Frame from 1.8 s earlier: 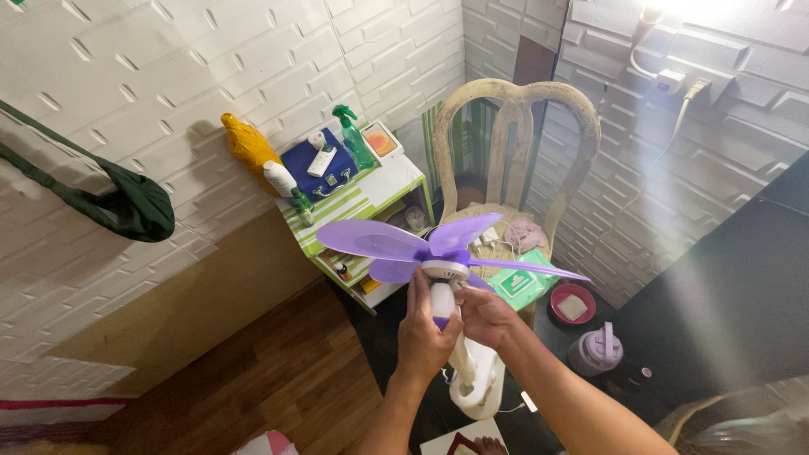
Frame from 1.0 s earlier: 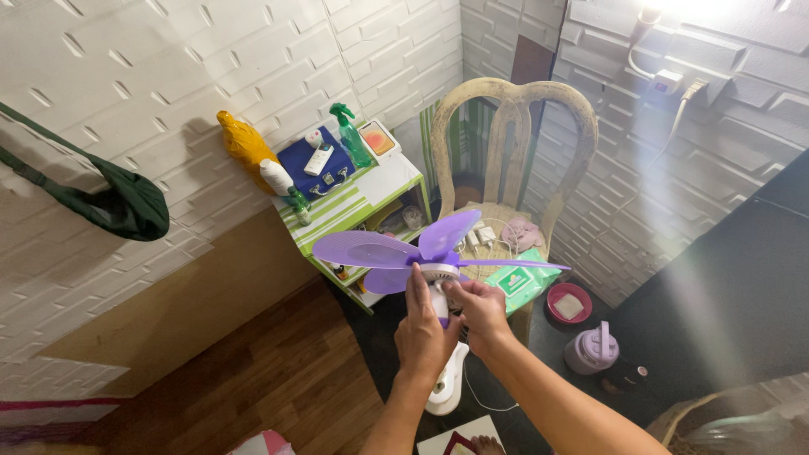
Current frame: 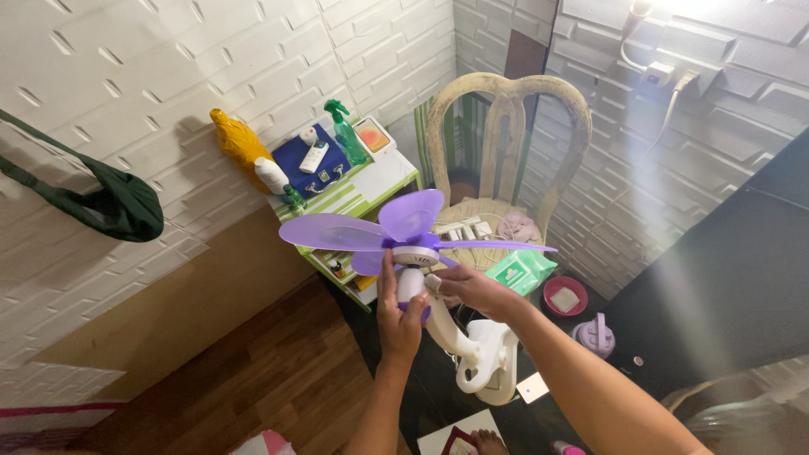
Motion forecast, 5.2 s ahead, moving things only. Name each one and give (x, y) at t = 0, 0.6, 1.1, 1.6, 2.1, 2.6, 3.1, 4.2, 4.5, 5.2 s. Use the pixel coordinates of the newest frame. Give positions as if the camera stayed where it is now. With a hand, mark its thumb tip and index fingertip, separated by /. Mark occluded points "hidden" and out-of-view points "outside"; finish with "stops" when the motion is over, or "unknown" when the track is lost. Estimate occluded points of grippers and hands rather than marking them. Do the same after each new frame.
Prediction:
white clip fan with purple blades: (415, 259) (428, 252) (435, 255) (400, 254) (406, 260) (421, 260) (424, 262) stops
crumpled white wet wipe: (434, 283) (447, 274) (453, 274) (473, 283) (431, 292) (448, 270) (447, 272) stops
left hand: (423, 295)/(387, 250) (463, 294)/(401, 255) (451, 287)/(404, 235) (421, 287)/(371, 245) (425, 292)/(378, 247) (445, 292)/(389, 256) (447, 287)/(393, 250) (440, 289)/(397, 262) (443, 293)/(399, 262) (437, 291)/(390, 266)
right hand: (436, 284)/(426, 282) (443, 272)/(429, 276) (452, 268)/(441, 270) (493, 271)/(477, 267) (441, 307)/(433, 291) (453, 264)/(452, 256) (456, 266)/(448, 264) (457, 269)/(449, 266) (457, 268)/(452, 268) (452, 270)/(445, 273)

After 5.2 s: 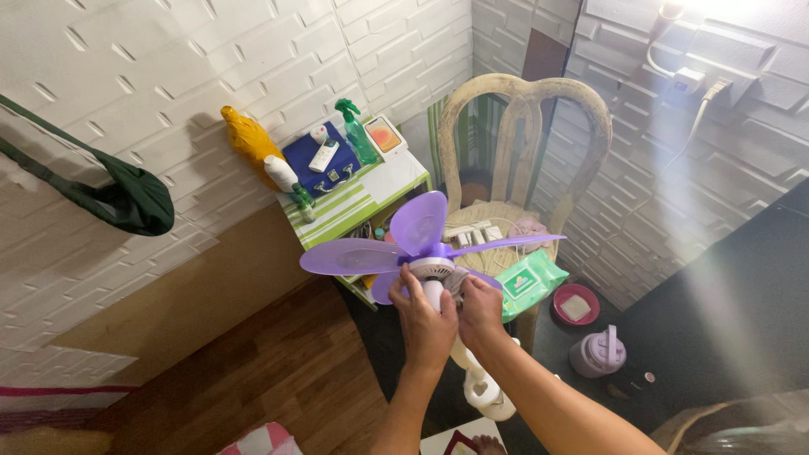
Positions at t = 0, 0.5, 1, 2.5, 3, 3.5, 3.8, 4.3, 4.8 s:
white clip fan with purple blades: (431, 270) (428, 267) (422, 271) (430, 267) (429, 271) (433, 269) (430, 264) (415, 262) (392, 259)
crumpled white wet wipe: (456, 281) (443, 281) (439, 283) (446, 281) (453, 285) (456, 280) (450, 277) (439, 274) (449, 268)
left hand: (446, 294)/(400, 267) (444, 292)/(399, 261) (440, 289)/(396, 265) (447, 287)/(404, 258) (443, 292)/(398, 261) (443, 293)/(407, 256) (447, 282)/(408, 251) (433, 280)/(386, 252) (405, 277)/(362, 250)
right hand: (462, 273)/(455, 276) (451, 281)/(453, 267) (444, 281)/(446, 265) (453, 277)/(458, 265) (456, 278)/(456, 269) (460, 272)/(456, 270) (459, 266)/(456, 266) (442, 266)/(441, 259) (461, 270)/(455, 254)

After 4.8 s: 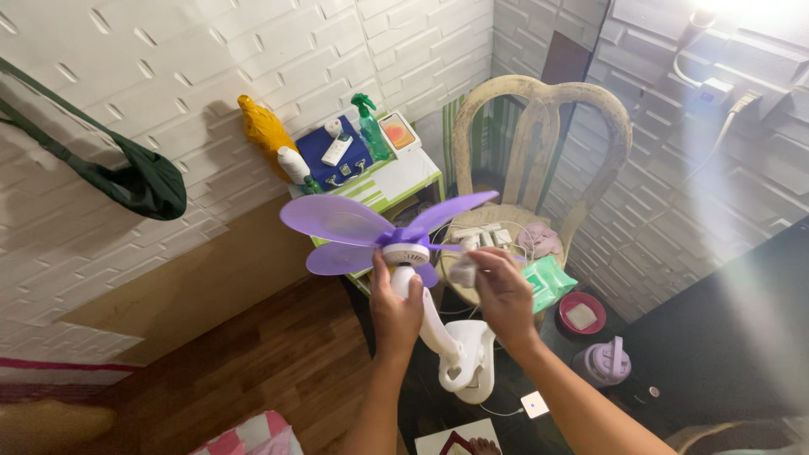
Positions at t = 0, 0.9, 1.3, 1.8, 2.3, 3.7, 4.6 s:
white clip fan with purple blades: (404, 257) (401, 246) (411, 253) (416, 251) (416, 258) (425, 261) (428, 265)
crumpled white wet wipe: (463, 269) (452, 250) (431, 258) (445, 264) (443, 272) (449, 277) (439, 278)
left hand: (416, 276)/(375, 246) (415, 265)/(369, 241) (429, 271)/(385, 244) (428, 272)/(381, 246) (429, 277)/(384, 253) (444, 293)/(394, 259) (451, 294)/(402, 262)
right hand: (474, 271)/(469, 255) (462, 263)/(466, 225) (435, 271)/(423, 247) (457, 270)/(449, 249) (449, 275)/(445, 254) (448, 276)/(448, 252) (445, 277)/(447, 260)

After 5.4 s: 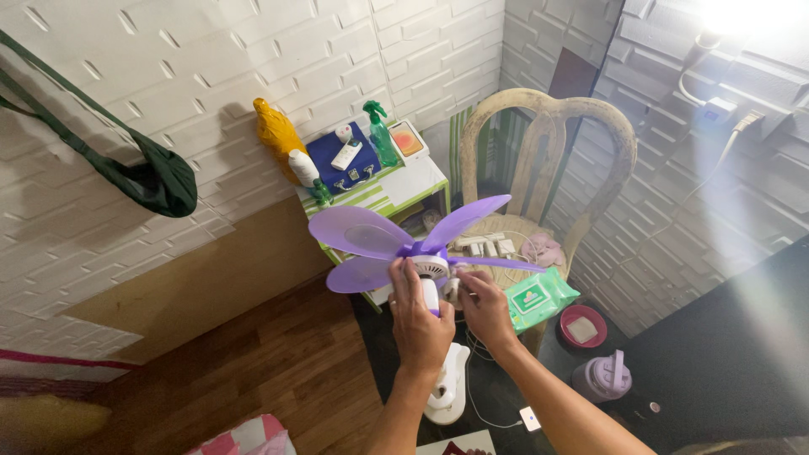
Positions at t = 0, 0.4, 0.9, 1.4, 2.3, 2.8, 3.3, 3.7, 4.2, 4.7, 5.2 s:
white clip fan with purple blades: (429, 268) (435, 270) (429, 268) (428, 265) (399, 260) (409, 255) (428, 255) (433, 260) (442, 268) (438, 265) (433, 253)
crumpled white wet wipe: (454, 284) (456, 288) (446, 281) (462, 279) (486, 298) (470, 302) (445, 277) (440, 272) (438, 279) (434, 273) (447, 276)
left hand: (442, 300)/(406, 258) (448, 303)/(411, 263) (448, 294)/(405, 261) (442, 305)/(401, 273) (402, 297)/(405, 277) (410, 299)/(418, 275) (429, 301)/(433, 277) (443, 306)/(442, 278) (456, 317)/(451, 289) (451, 314)/(448, 281) (437, 301)/(434, 268)
right hand: (460, 289)/(457, 269) (463, 286)/(459, 267) (454, 288)/(449, 265) (469, 280)/(464, 265) (506, 305)/(488, 282) (476, 308)/(474, 284) (446, 284)/(444, 266) (449, 278)/(451, 266) (456, 298)/(432, 278) (456, 303)/(428, 278) (454, 292)/(447, 272)

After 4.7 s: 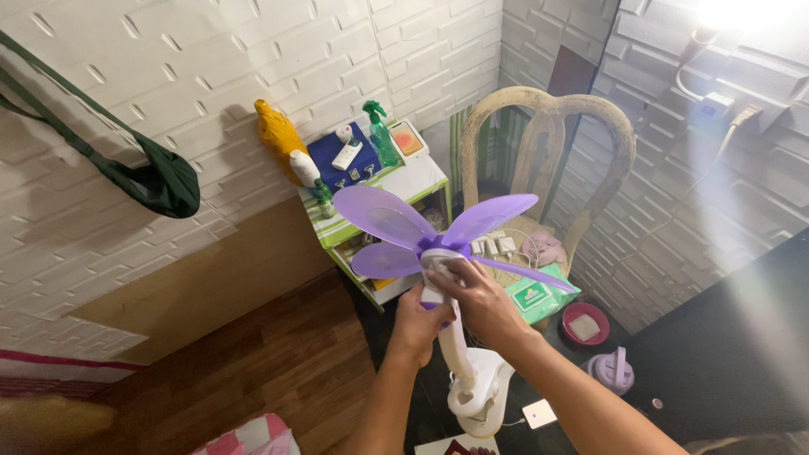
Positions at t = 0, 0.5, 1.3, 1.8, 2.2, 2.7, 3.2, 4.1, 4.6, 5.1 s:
white clip fan with purple blades: (440, 263) (435, 252) (442, 246) (433, 245) (437, 250) (454, 245) (493, 234) (562, 251) (576, 252) (544, 234)
crumpled white wet wipe: (436, 270) (449, 274) (453, 277) (448, 276) (448, 273) (463, 268) (506, 258) (576, 291) (585, 303) (583, 314)
left hand: (453, 311)/(449, 279) (439, 299)/(435, 267) (441, 291)/(443, 262) (435, 289)/(435, 261) (446, 293)/(445, 265) (471, 292)/(470, 265) (517, 300)/(506, 253) (584, 329)/(571, 275) (605, 323)/(578, 262) (579, 313)/(559, 256)
right hand: (458, 301)/(430, 276) (456, 290)/(449, 270) (458, 285)/(452, 268) (452, 277)/(446, 273) (458, 279)/(460, 271) (480, 276)/(473, 259) (523, 271)/(512, 249) (588, 296)/(581, 277) (596, 315)/(593, 295) (590, 307)/(578, 299)

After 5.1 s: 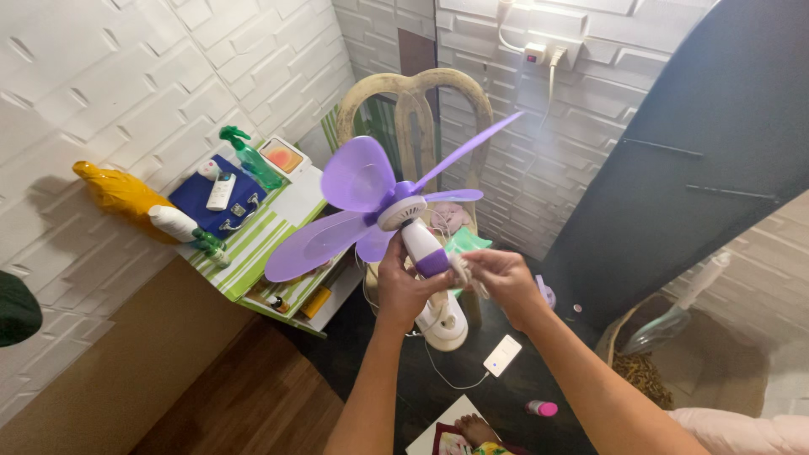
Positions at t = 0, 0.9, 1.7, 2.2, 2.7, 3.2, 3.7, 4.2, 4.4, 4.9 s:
white clip fan with purple blades: (404, 215) (381, 222) (310, 238) (282, 251) (252, 264) (258, 263) (265, 268) (285, 265) (296, 259) (296, 257)
crumpled white wet wipe: (465, 273) (417, 243) (397, 257) (394, 257) (400, 244) (329, 310) (313, 288) (324, 288) (330, 284) (338, 278)
left hand: (456, 275)/(425, 230) (433, 279)/(392, 233) (344, 299)/(338, 253) (317, 293)/(304, 260) (285, 312)/(279, 269) (285, 314)/(284, 268) (293, 315)/(289, 275) (307, 312)/(311, 276) (320, 306)/(317, 270) (320, 302)/(320, 272)
right hand: (468, 265)/(457, 261) (430, 247)/(425, 247) (408, 246)/(397, 241) (416, 261)/(392, 237) (409, 251)/(402, 224) (343, 332)/(323, 295) (327, 292)/(313, 276) (339, 298)/(323, 287) (335, 283)/(331, 274) (352, 283)/(341, 268)

